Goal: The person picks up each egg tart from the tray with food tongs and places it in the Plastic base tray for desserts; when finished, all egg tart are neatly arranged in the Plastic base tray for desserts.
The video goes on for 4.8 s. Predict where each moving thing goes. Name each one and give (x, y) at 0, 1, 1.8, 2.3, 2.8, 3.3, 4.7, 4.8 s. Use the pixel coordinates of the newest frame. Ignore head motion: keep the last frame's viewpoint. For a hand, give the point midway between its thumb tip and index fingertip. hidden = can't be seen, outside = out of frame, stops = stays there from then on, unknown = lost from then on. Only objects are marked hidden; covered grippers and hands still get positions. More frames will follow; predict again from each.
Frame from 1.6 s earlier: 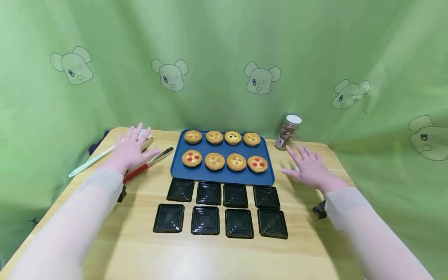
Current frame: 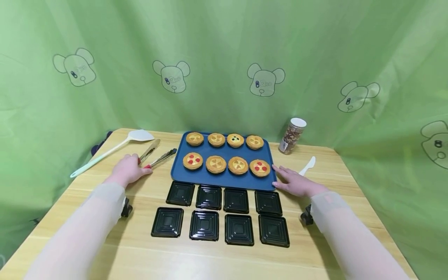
red-handled metal tongs: (148, 159) (170, 166) (171, 166) (154, 180) (152, 194) (153, 197) (165, 172) (173, 170)
egg tart with red fruit: (193, 160) (193, 160) (192, 160) (181, 172) (180, 187) (181, 190) stops
left hand: (158, 167) (179, 171) (179, 169) (165, 182) (161, 195) (164, 198) (177, 175) (184, 172)

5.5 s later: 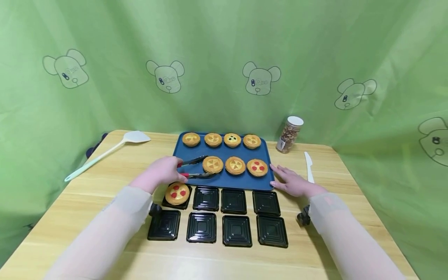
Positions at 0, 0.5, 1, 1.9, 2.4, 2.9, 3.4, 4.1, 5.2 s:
red-handled metal tongs: (188, 169) (189, 169) (188, 171) (180, 197) (181, 196) (181, 195) (195, 171) (214, 162) (214, 167)
egg tart with yellow fruit: (213, 165) (213, 165) (212, 165) (209, 193) stops
left hand: (198, 170) (198, 170) (196, 170) (189, 196) (189, 195) (190, 193) (206, 172) (223, 166) (223, 168)

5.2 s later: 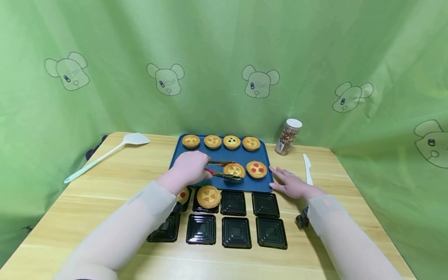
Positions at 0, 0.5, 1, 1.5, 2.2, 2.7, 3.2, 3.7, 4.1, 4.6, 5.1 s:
red-handled metal tongs: (214, 168) (211, 181) (212, 193) (213, 194) (216, 186) (226, 167) (234, 164) (237, 166) (235, 167) (239, 171) (243, 187)
egg tart with yellow fruit: (234, 171) (235, 185) (234, 198) (235, 200) stops
egg tart with red fruit: (256, 170) (256, 170) (256, 170) (256, 170) (256, 170) (256, 170) (256, 170) (256, 169) (256, 171) (262, 177) (267, 195)
left hand: (223, 170) (221, 183) (221, 193) (221, 197) (225, 185) (234, 170) (242, 169) (245, 171) (244, 171) (248, 175) (251, 189)

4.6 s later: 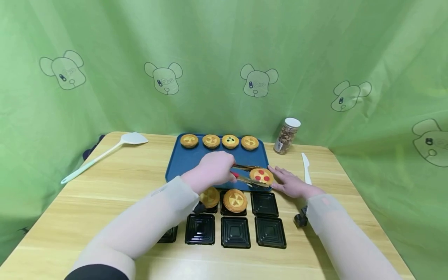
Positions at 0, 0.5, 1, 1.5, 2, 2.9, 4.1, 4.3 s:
red-handled metal tongs: (238, 171) (242, 187) (244, 191) (244, 191) (244, 191) (171, 137) (174, 141) (173, 142)
egg tart with red fruit: (261, 177) (266, 194) (266, 199) stops
left hand: (247, 175) (250, 189) (250, 196) (249, 197) (249, 197) (181, 141) (181, 148) (181, 148)

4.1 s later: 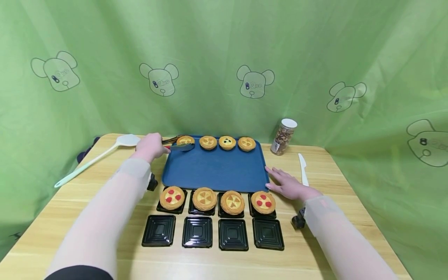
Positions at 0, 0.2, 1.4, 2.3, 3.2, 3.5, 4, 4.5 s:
red-handled metal tongs: (170, 143) (170, 143) (137, 175) (125, 233) (123, 238) (118, 215) (150, 162) (182, 141)
egg tart with yellow fruit: (186, 142) (185, 142) (170, 169) (160, 222) (160, 227) stops
left hand: (178, 149) (177, 149) (148, 177) (133, 235) (131, 238) (127, 217) (160, 164) (188, 145)

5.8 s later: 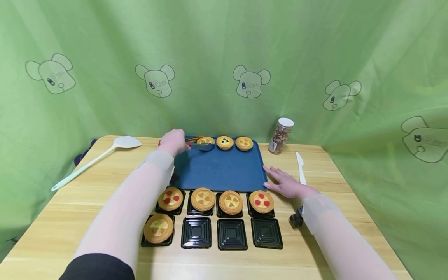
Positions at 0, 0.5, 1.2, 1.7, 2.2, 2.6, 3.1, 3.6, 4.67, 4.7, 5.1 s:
red-handled metal tongs: (190, 142) (187, 144) (171, 164) (160, 197) (159, 222) (164, 229) (163, 232) (160, 231) (184, 145) (185, 145) (202, 141)
egg tart with yellow fruit: (205, 142) (204, 144) (200, 162) (193, 194) (193, 219) (196, 227) (196, 230) stops
left hand: (199, 146) (194, 148) (181, 169) (170, 197) (169, 223) (174, 228) (172, 231) (170, 230) (192, 148) (193, 148) (208, 145)

